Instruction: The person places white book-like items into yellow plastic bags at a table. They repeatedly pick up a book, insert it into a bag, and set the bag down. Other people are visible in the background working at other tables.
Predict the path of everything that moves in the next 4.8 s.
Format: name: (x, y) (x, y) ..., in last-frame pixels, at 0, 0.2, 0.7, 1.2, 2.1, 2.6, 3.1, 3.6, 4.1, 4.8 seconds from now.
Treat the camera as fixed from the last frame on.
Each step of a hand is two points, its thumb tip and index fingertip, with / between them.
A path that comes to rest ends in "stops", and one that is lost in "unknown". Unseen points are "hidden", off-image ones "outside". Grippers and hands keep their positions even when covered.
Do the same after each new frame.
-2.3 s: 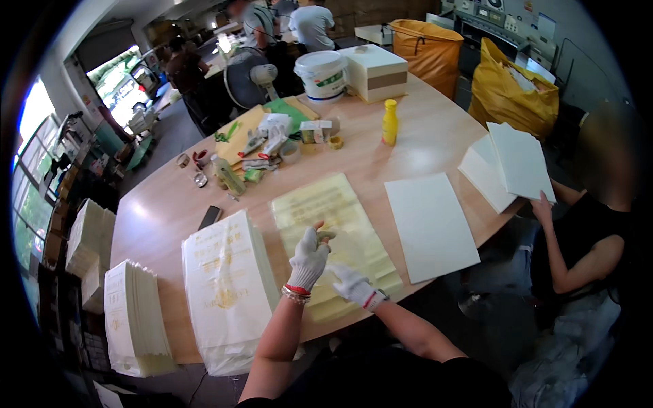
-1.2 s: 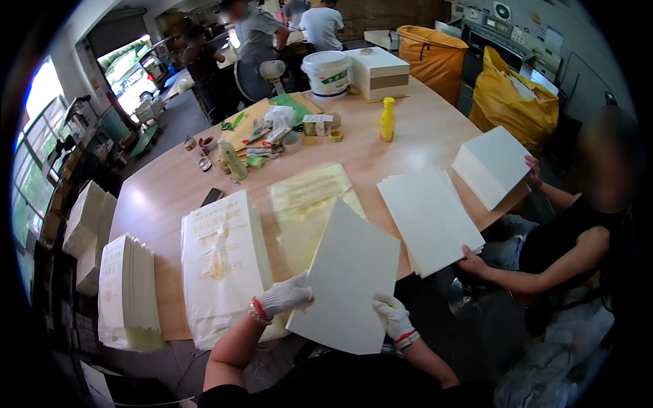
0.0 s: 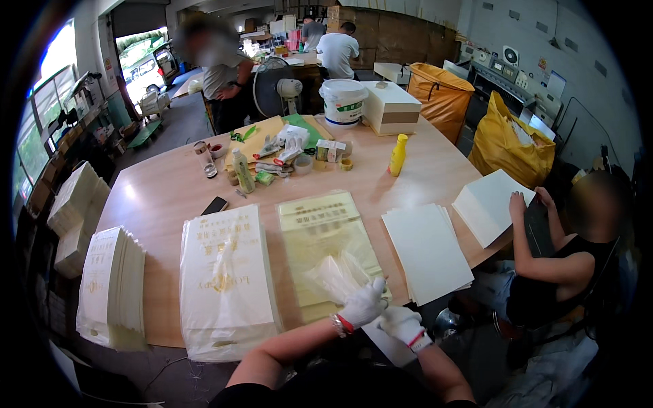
white paper sheet: (365, 308) (363, 307) (369, 305) (357, 294) (337, 279) (225, 267) stops
yellow printed plastic bag: (342, 277) (338, 261) (349, 276) (340, 257) (338, 287) (225, 280) stops
white paper sheet: (426, 252) (426, 252) (426, 252) (426, 252) (426, 252) (426, 252) (426, 252) (426, 252) (426, 252) (441, 242)
left hand: (382, 299)/(382, 282) (361, 259)/(359, 247) (390, 297)/(391, 278) (326, 297)/(324, 285) (317, 340)/(316, 339) (187, 339)/(185, 335) (350, 309)/(345, 307) (338, 270)/(340, 273) (332, 244)/(332, 228) (403, 312)/(407, 310)
right hand: (379, 323)/(384, 317) (378, 324)/(378, 316) (383, 317)/(383, 304) (390, 275)/(392, 259) (394, 326)/(393, 315) (270, 337)/(270, 335) (385, 324)/(380, 323) (356, 291)/(357, 278) (339, 293)/(339, 282) (424, 294)/(425, 288)

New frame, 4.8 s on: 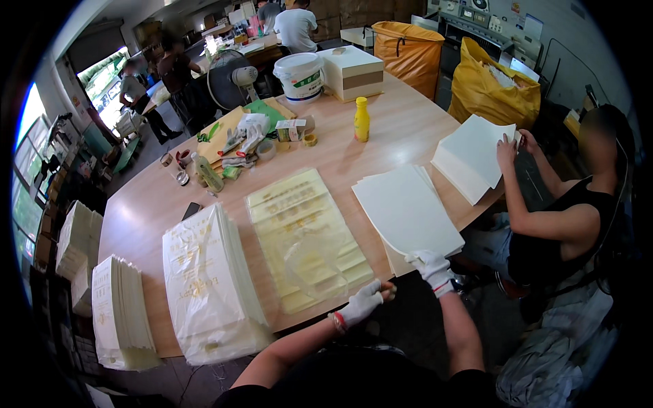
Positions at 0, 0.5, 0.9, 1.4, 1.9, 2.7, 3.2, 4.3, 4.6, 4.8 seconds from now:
white paper sheet: (408, 212) (393, 262) (351, 292) (334, 275) (326, 286) (198, 265) (205, 272) stops
yellow printed plastic bag: (309, 248) (309, 248) (312, 251) (312, 241) (328, 289) (199, 278) (207, 283) stops
left hand: (383, 290)/(389, 287) (375, 327)/(372, 297) (325, 265)/(313, 246) (314, 278)/(307, 270) (308, 349)/(307, 340) (185, 342)/(187, 341) (329, 300)/(323, 296) (303, 241)/(298, 224) (302, 267)/(295, 250) (363, 288)/(368, 284)
right hand: (407, 266)/(409, 259) (386, 293)/(388, 286) (380, 317)/(380, 307) (368, 251)/(369, 235) (383, 329)/(378, 309) (258, 324)/(257, 323) (358, 313)/(356, 310) (331, 288)/(328, 268) (399, 269)/(406, 251) (401, 264)/(405, 260)

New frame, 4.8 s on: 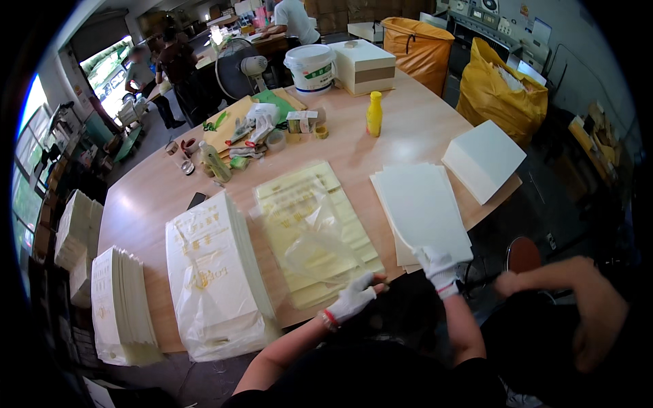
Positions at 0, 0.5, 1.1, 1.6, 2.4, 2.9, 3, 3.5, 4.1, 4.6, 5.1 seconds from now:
white paper sheet: (423, 214) (394, 263) (352, 259) (334, 273) (320, 273) (317, 277) (320, 271) (249, 278) (232, 284) (229, 274) (228, 277)
yellow printed plastic bag: (314, 235) (314, 235) (326, 226) (317, 226) (327, 265) (325, 274) (328, 270) (263, 281) (240, 289) (236, 284) (229, 287)
left hand: (377, 284)/(382, 280) (383, 316)/(385, 287) (375, 270)/(373, 255) (290, 261)/(293, 259) (295, 306)/(297, 309) (306, 322)/(306, 321) (311, 325)/(310, 323) (262, 336)/(262, 337) (238, 333)/(238, 333) (231, 347)/(232, 346) (332, 290)/(326, 283)
right hand: (413, 261)/(417, 256) (398, 286)/(399, 278) (375, 272)/(377, 258) (374, 254)/(371, 228) (353, 259)/(348, 230) (357, 239)/(357, 213) (381, 280)/(385, 264) (324, 302)/(320, 296) (297, 313)/(301, 314) (295, 323)/(292, 317) (347, 312)/(345, 314)

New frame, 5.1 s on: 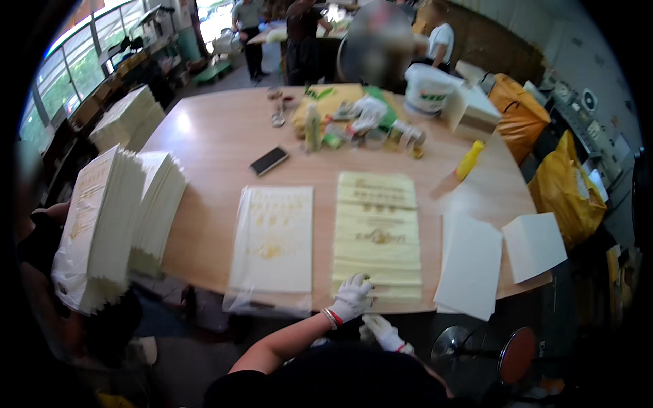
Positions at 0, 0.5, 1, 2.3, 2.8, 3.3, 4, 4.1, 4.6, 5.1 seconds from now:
white paper sheet: (469, 265) (469, 265) (469, 265) (441, 301) (409, 304) (383, 277) (374, 290) (375, 291) (367, 270) (277, 240)
yellow printed plastic bag: (377, 243) (385, 243) (387, 234) (384, 248) (385, 246) (385, 231) (379, 257) (377, 268) (367, 277) (274, 249)
left hand: (370, 295)/(368, 286) (388, 283)/(385, 282) (396, 231)/(400, 221) (407, 341)/(422, 318) (408, 268)/(411, 249) (375, 267)/(378, 254) (334, 294)/(332, 290) (329, 311)/(327, 307) (320, 324)/(322, 323) (232, 291)/(233, 292)
right hand: (369, 320)/(364, 321) (393, 293)/(387, 289) (388, 260)/(394, 250) (430, 323)/(427, 313) (415, 338)/(421, 328) (420, 268)/(431, 260) (403, 313)/(411, 294) (401, 328)/(406, 310) (404, 328)/(400, 324) (305, 307)/(302, 306)

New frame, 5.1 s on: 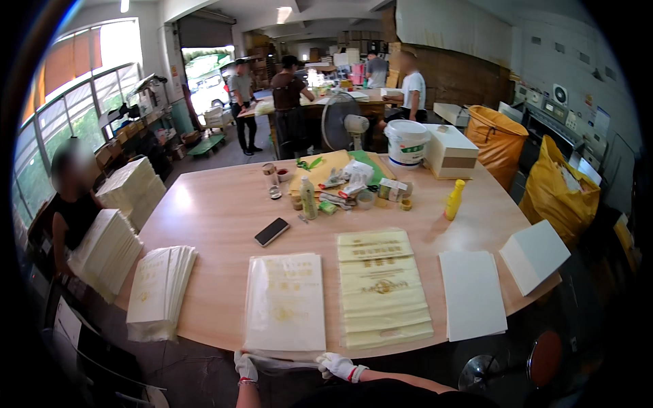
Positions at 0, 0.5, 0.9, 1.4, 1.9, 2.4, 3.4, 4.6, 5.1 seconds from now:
white paper sheet: (472, 294) (472, 294) (472, 294) (472, 294) (472, 294) (478, 294) (455, 330) (413, 316) (397, 326)
yellow printed plastic bag: (383, 292) (383, 292) (388, 291) (378, 285) (392, 293) (392, 293) (392, 293) (404, 288) (402, 276)
left hand: (247, 353)/(249, 354) (375, 353)/(373, 348) (389, 329)/(389, 325) (364, 283)/(370, 283) (383, 295)/(380, 277) (419, 363)/(421, 361) (431, 380)/(436, 354) (438, 326)/(440, 314) (363, 315)/(360, 307)
right hand: (320, 361)/(318, 361) (399, 344)/(397, 350) (407, 353)/(402, 353) (401, 307)/(406, 302) (428, 336)/(433, 326) (445, 345)/(456, 325) (447, 352)/(440, 347) (419, 335)/(426, 320) (432, 323)/(438, 302)

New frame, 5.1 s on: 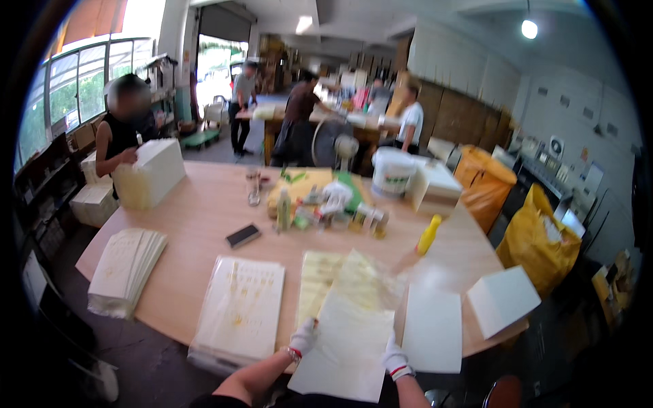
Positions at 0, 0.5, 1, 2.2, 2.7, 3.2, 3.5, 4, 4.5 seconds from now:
white paper sheet: (347, 349) (334, 340) (279, 306) (241, 308) stops
yellow printed plastic bag: (357, 301) (333, 346) (276, 317) (238, 316) stops
white paper sheet: (433, 328) (433, 328) (433, 328) (433, 328) (433, 328) (437, 327) (408, 369) (412, 359) (351, 367)
left hand: (314, 333)/(311, 324) (288, 387)/(290, 383) (231, 367)/(232, 368) (323, 318)/(325, 322) (345, 310)/(344, 292) (374, 376)/(378, 373) (374, 379)/(374, 372) (346, 345)/(349, 338) (344, 296)/(348, 287)
right hand: (383, 351)/(391, 331) (367, 407)/(373, 389) (309, 364)/(307, 359) (349, 348)/(357, 349) (345, 349)/(346, 340) (409, 369)/(410, 365) (415, 387)/(404, 387) (400, 380)/(406, 374) (369, 386)/(368, 374)

